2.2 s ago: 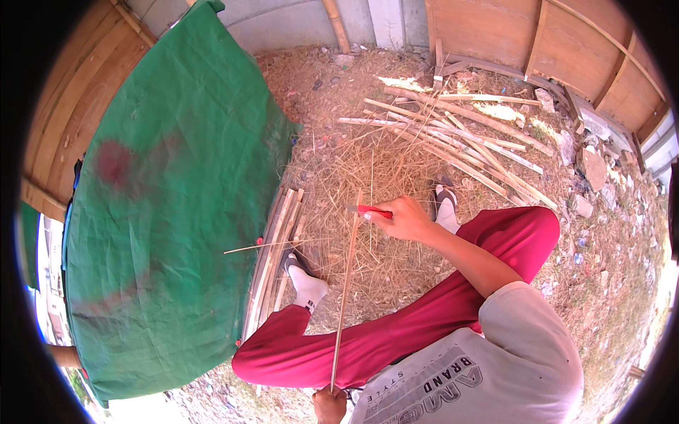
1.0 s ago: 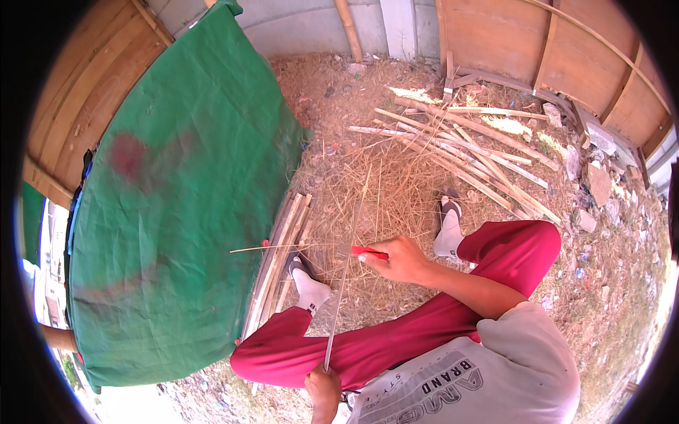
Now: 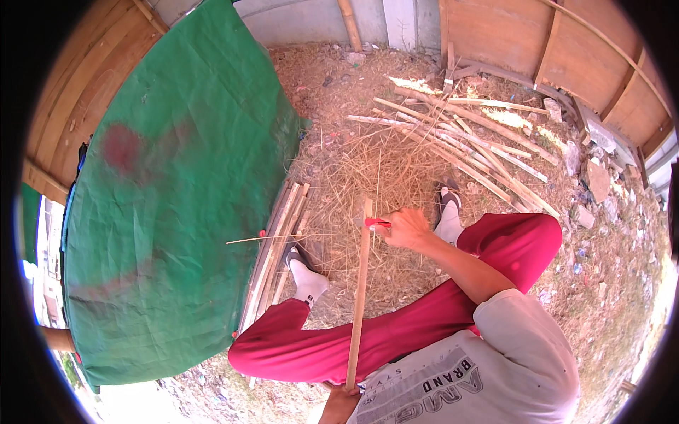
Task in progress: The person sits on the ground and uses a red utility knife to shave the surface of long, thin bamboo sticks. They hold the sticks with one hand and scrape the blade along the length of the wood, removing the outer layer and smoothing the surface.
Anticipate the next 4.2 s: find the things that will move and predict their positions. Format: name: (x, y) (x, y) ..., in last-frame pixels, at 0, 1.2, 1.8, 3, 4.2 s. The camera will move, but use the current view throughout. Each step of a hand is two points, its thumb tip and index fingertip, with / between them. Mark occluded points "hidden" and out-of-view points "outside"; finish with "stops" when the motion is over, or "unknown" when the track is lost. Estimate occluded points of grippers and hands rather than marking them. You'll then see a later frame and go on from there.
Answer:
red utility knife: (378, 223) (396, 196) (374, 224) (415, 183) (518, 164)
thin shaved bamboo strip: (361, 291) (338, 297) (343, 302) (320, 280) (241, 293)
left hand: (362, 393)/(356, 397) (347, 391)/(340, 397) (332, 381)/(330, 381) (276, 376)/(281, 381) (257, 270)/(252, 268)
right hand: (377, 229)/(384, 224) (391, 198)/(398, 202) (370, 229)/(376, 226) (406, 182)/(422, 192) (503, 162)/(493, 167)

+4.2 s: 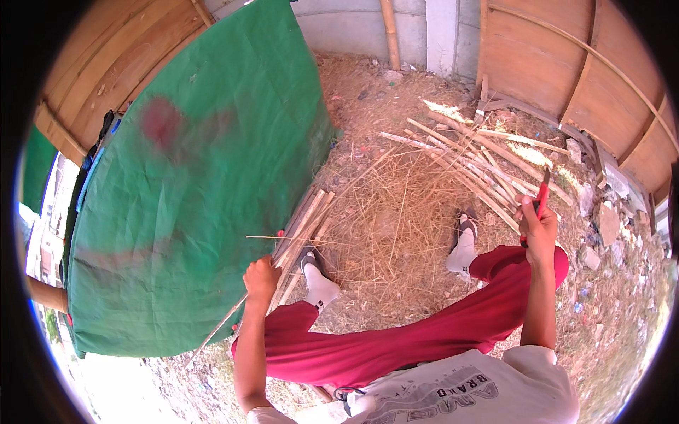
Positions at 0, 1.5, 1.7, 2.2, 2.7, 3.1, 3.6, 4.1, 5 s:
red utility knife: (539, 201) (572, 240) (583, 259) (551, 253) (495, 229) (459, 222) (463, 226) (462, 222) (467, 225)
left hand: (275, 269)/(270, 265) (332, 315)/(322, 291) (296, 254)/(282, 231) (242, 248)/(231, 236) (282, 267)/(270, 253) (287, 264)/(275, 253) (290, 263)/(277, 252) (293, 257)/(282, 246) (292, 256)/(280, 246)
right hand: (526, 198)/(516, 201) (571, 223)/(561, 224) (579, 244)/(570, 244) (542, 246)/(537, 244) (487, 231)/(491, 229) (460, 233)/(462, 225) (461, 236)/(467, 223) (461, 234)/(467, 223) (528, 241)/(537, 231)

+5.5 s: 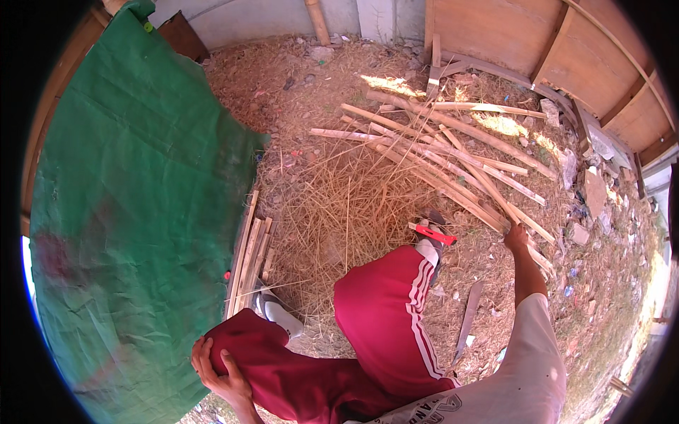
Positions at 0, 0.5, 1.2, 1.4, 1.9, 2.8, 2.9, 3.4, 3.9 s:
wide whitish bamboo slat: (450, 149) (450, 149) (450, 149) (450, 149) (450, 149) (450, 149) (450, 149) (461, 160) (486, 170)
left hand: (223, 352)/(210, 341) (222, 352)/(209, 340) (220, 351)/(208, 341) (222, 350)/(209, 340) (222, 353)/(209, 343) (204, 362)/(193, 352) (204, 362)/(192, 353) (205, 360)/(192, 352) (211, 359)/(201, 351)
right hand: (505, 235)/(513, 220) (500, 235)/(505, 222) (508, 243)/(514, 237) (501, 231)/(506, 233) (502, 226)/(508, 229) (487, 185)/(501, 167) (487, 186)/(500, 167) (490, 186)/(493, 173) (508, 189)/(513, 178)

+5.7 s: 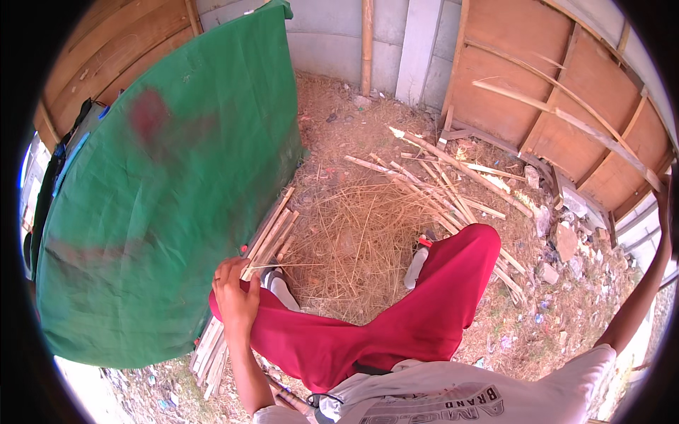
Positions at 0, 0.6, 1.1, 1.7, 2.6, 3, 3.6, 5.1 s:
wide whitish bamboo slat: hidden (469, 131) (387, 176) (371, 191) (371, 204) (370, 205) (375, 209) (307, 228)
left hand: (253, 277)/(245, 263) (271, 246)/(262, 225) (294, 215)/(284, 189) (290, 216)/(284, 201) (222, 231)/(223, 233) (223, 231)/(225, 238) (225, 230)/(229, 237) (172, 236)/(193, 255)

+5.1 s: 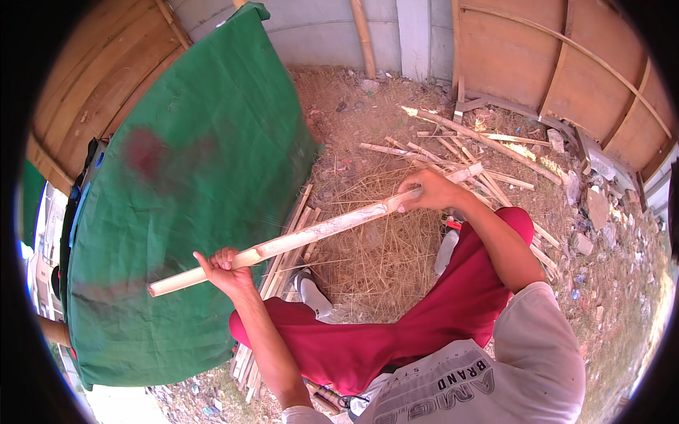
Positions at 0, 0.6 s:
right hand: (403, 207)/(403, 193) (401, 210)/(398, 208)

